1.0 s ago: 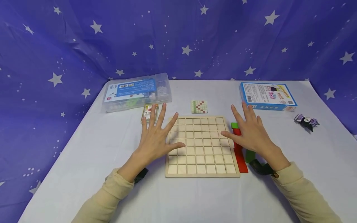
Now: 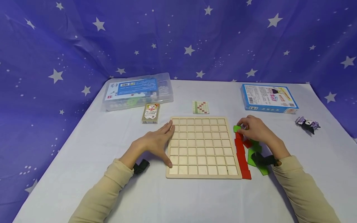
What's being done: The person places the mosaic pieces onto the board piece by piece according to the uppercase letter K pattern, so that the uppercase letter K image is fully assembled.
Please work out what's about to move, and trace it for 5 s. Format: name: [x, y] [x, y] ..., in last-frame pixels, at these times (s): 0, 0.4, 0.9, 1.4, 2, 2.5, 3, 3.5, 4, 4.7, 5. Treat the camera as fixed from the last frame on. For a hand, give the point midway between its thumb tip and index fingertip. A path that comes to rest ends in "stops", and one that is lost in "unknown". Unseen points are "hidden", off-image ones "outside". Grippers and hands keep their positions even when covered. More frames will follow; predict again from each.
green square mosaic tile: [237, 129] [231, 123] [187, 117] [183, 121] stops
green square mosaic tile: hidden hidden [249, 133] [249, 133] [249, 133] [249, 133] [249, 133] [249, 133] [252, 125] [204, 118] [184, 125]
right hand: [237, 130] [232, 124] [188, 116] [183, 119] [182, 122] [209, 122] [254, 129] [250, 133] [253, 125] [207, 117] [186, 122]

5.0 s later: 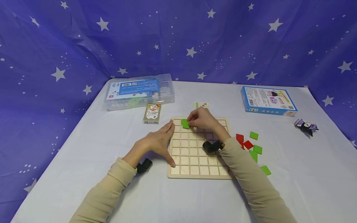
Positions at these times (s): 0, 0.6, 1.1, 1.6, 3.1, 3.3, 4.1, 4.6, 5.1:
green square mosaic tile: [254, 136] [254, 136] [254, 136] [254, 136] [257, 138] [256, 136] [192, 131] [186, 136] [185, 136]
right hand: [187, 123] [185, 127] [184, 125] [235, 125] [254, 139] [250, 134] [193, 130] [185, 134] [185, 136]

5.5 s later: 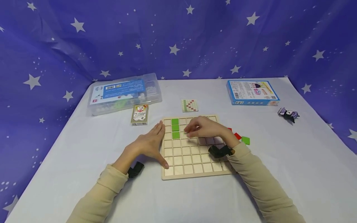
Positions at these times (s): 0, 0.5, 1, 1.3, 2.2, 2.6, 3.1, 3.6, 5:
green square mosaic tile: [246, 141] [246, 141] [248, 138] [249, 132] [203, 131] [177, 138] [175, 142] stops
right hand: [187, 134] [243, 133] [249, 141] [250, 132] [203, 131] [178, 137] [176, 140] [176, 142] [243, 150]

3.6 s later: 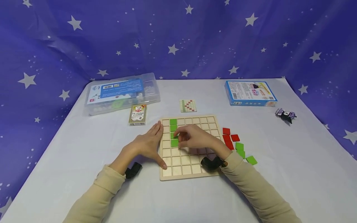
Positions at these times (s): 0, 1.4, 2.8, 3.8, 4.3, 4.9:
right hand: [175, 142] [242, 151] stops

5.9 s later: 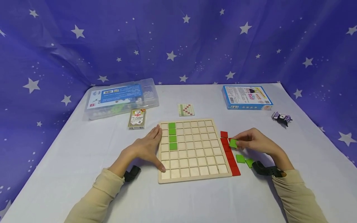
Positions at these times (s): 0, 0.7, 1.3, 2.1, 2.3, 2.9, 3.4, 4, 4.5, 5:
green square mosaic tile: [233, 143] [174, 147] [174, 154] stops
green square mosaic tile: [250, 163] [250, 163] [250, 163] [250, 163] [250, 163] [250, 163] [250, 163] [254, 161] [251, 152] [248, 145]
right hand: [234, 143] [177, 147] [173, 153] [170, 146] [171, 147] [240, 152] [253, 161] [255, 163] [253, 155] [250, 148]

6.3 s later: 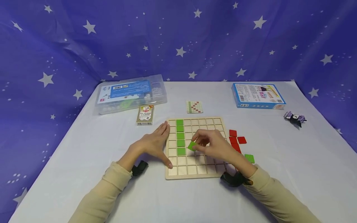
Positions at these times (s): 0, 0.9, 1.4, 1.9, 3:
green square mosaic tile: [192, 146] [181, 161] stops
right hand: [192, 148] [180, 159] [181, 164] [210, 158] [251, 161]

